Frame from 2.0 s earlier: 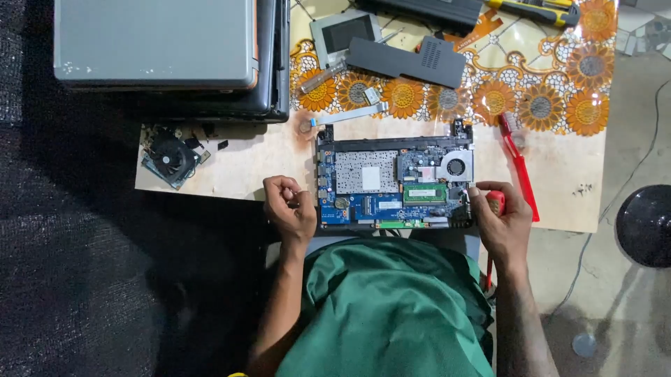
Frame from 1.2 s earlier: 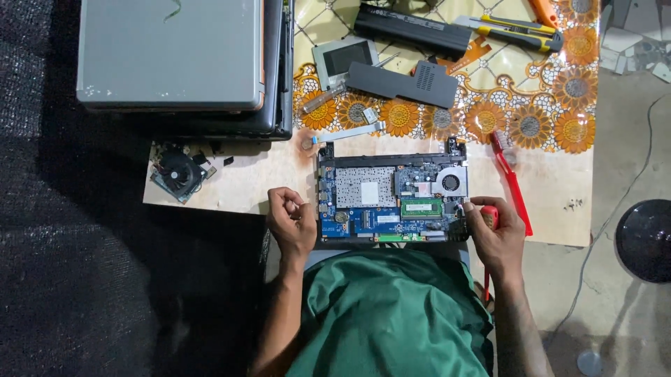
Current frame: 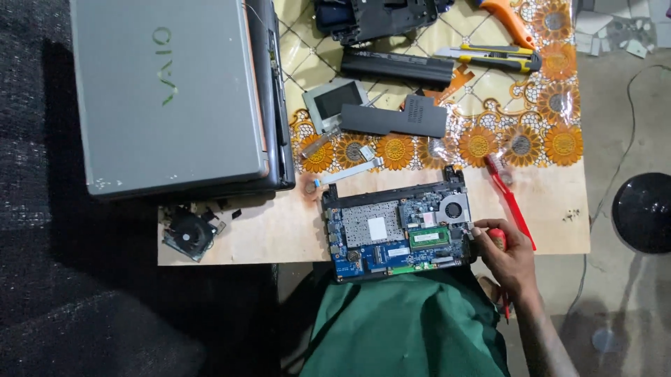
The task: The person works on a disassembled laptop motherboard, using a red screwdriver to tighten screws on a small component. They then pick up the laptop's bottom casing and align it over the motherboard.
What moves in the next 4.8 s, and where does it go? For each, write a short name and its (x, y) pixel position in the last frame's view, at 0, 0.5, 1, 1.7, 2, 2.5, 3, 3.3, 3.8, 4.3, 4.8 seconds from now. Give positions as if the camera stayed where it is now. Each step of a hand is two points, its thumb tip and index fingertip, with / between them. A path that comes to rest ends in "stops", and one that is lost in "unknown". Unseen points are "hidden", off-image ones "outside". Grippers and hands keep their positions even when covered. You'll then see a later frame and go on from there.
red screwdriver with tan grip: (498, 243) (497, 244) (495, 243) (502, 205) (482, 195) (480, 194) (488, 211) stops
small wireless card with white label: (367, 153) (367, 153) (367, 153) (367, 153) (367, 153) (367, 157) (368, 167) (392, 272) (373, 277) (369, 271) (363, 255)
right hand: (470, 232)/(474, 226) (467, 231)/(471, 225) (473, 232)/(475, 223) (489, 212)/(503, 191) (479, 209)/(488, 181) (476, 211)/(489, 188) (457, 230)/(467, 212) (403, 284)/(401, 263) (379, 293)/(376, 279) (380, 284)/(372, 275) (404, 258)/(402, 253)

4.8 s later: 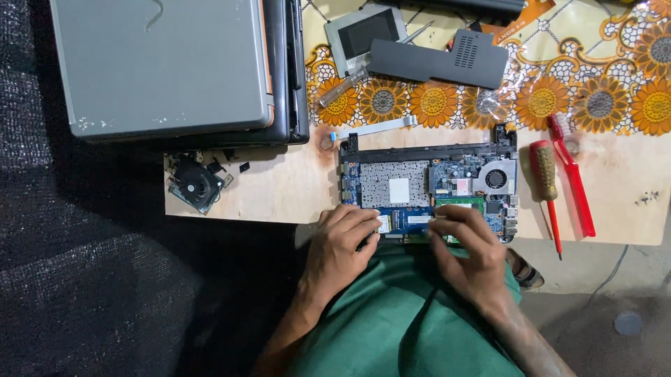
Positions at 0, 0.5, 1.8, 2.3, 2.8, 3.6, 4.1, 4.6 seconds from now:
left hand: (375, 233)/(380, 223) (377, 229)/(384, 220) (376, 232)/(385, 210) (375, 228)/(391, 195) (380, 231)/(385, 213) stops
right hand: (432, 233)/(430, 227) (466, 219)/(468, 212) (450, 222)/(449, 215) (444, 226)/(444, 217) (444, 225)/(445, 218) (407, 244)/(400, 218) (397, 246)/(388, 221) (395, 238)/(387, 220)

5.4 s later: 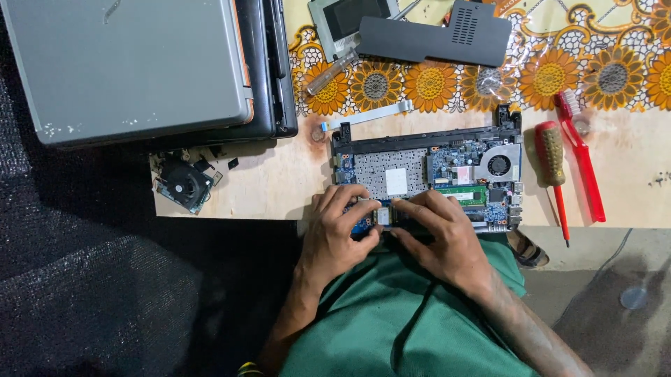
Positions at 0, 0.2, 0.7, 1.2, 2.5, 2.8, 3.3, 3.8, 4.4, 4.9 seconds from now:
right hand: (398, 229)/(393, 206) (407, 223)/(403, 201) (403, 222)/(402, 206) (405, 220)/(402, 206) (406, 221)/(404, 207) (404, 221)/(405, 208) (404, 222)/(399, 206) (401, 215)/(394, 208) stops

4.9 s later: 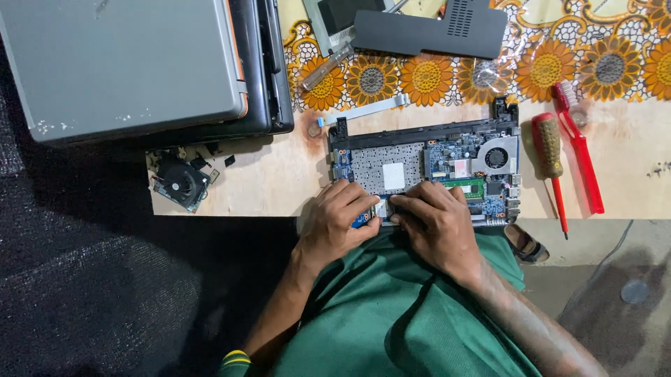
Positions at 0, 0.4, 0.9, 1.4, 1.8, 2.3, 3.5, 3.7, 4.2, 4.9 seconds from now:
left hand: (378, 212)/(378, 205) (378, 213)/(379, 205) (375, 223)/(371, 200) (370, 219)/(359, 194) (369, 218)/(365, 198) (370, 216)/(371, 203) (370, 217)/(356, 192) stops
right hand: (398, 213)/(392, 203) (398, 210)/(393, 204) (396, 218)/(394, 206) (388, 220)/(381, 212) (387, 218)/(379, 209) (392, 218)/(388, 213) (376, 167)/(372, 170) (374, 168)/(370, 170) (379, 198)/(378, 200) (374, 205)/(374, 206)

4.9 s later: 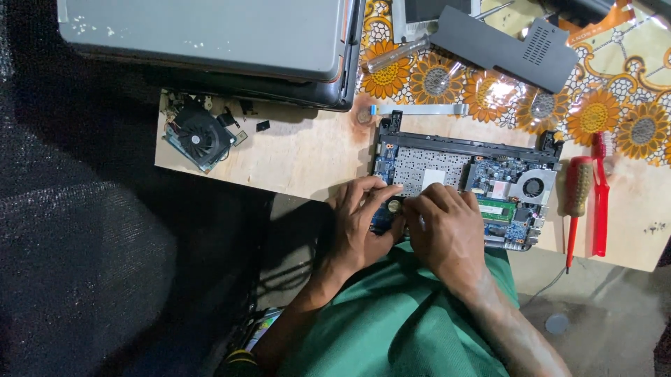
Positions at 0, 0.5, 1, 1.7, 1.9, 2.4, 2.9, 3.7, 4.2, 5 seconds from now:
red screwdriver with tan grip: (576, 206) (576, 206) (573, 207) (577, 241) (501, 249) (490, 260) (484, 258) (484, 261) (478, 264) (468, 271)
left hand: (403, 218)/(402, 189) (402, 218)/(402, 189) (400, 218)/(400, 197) (401, 217)/(404, 206) stops
right hand: (410, 206)/(408, 207) (432, 209)/(426, 205) (567, 219)/(591, 218) (525, 237)/(564, 230) (452, 242)/(480, 228) (437, 233)/(447, 233) (436, 234)/(443, 230) (438, 235)/(446, 232) (432, 238)/(438, 233) (431, 253)/(431, 241)

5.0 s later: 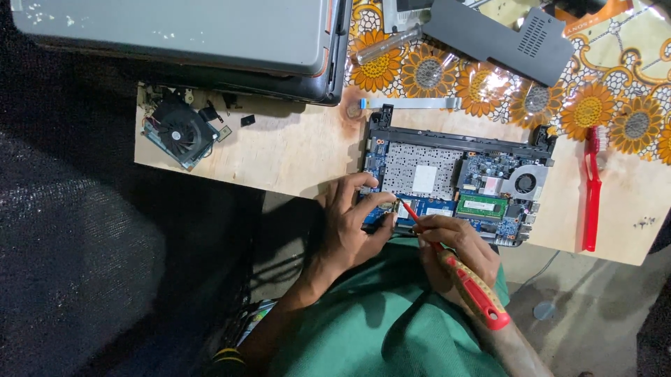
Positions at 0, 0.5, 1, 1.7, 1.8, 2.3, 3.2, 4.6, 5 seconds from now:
red screwdriver with tan grip: (459, 270) (451, 275) (453, 275) (459, 273) (460, 273) (460, 268) (456, 241) (436, 256) (435, 247)
right hand: (423, 252)/(422, 240) (423, 258)/(418, 242) (423, 257)/(420, 243) (423, 254)/(423, 243) (423, 252)/(423, 241) (423, 244)/(423, 236) (409, 238)/(471, 197) (429, 281)/(459, 302) (443, 282)/(466, 278)

